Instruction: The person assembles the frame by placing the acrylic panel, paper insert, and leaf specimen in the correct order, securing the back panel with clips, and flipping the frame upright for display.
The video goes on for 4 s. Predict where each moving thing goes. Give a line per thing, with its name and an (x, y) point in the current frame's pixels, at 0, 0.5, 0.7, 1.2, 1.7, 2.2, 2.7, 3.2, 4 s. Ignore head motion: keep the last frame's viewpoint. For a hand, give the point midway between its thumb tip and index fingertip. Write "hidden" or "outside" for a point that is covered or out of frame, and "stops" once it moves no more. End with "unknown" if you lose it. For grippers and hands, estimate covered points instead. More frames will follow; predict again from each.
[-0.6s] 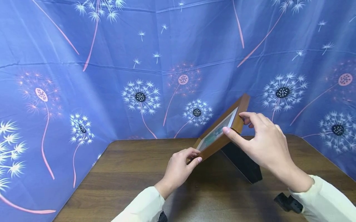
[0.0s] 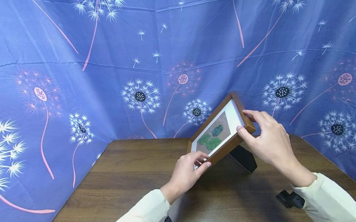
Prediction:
wooden picture frame with green leaves: (218, 133) (216, 136) (216, 136) (214, 139) (215, 144) (216, 147) stops
left hand: (213, 163) (212, 168) (212, 168) (221, 175) (207, 167) (184, 150) (184, 150) (184, 152) (182, 162)
right hand: (246, 120) (242, 121) (242, 123) (250, 120) (253, 120) (257, 119) (263, 117) (262, 126) (259, 115)

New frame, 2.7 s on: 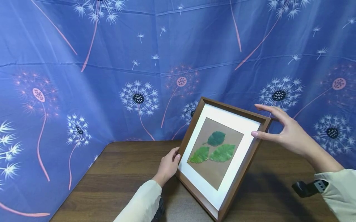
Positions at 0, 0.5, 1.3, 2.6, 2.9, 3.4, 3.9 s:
wooden picture frame with green leaves: (215, 152) (215, 152) (213, 152) (211, 149) (210, 147) stops
left hand: (182, 152) (182, 154) (180, 164) (179, 162) (180, 163) (182, 161) (182, 166)
right hand: (260, 119) (259, 128) (255, 117) (250, 154) (248, 150) (249, 156) (248, 171)

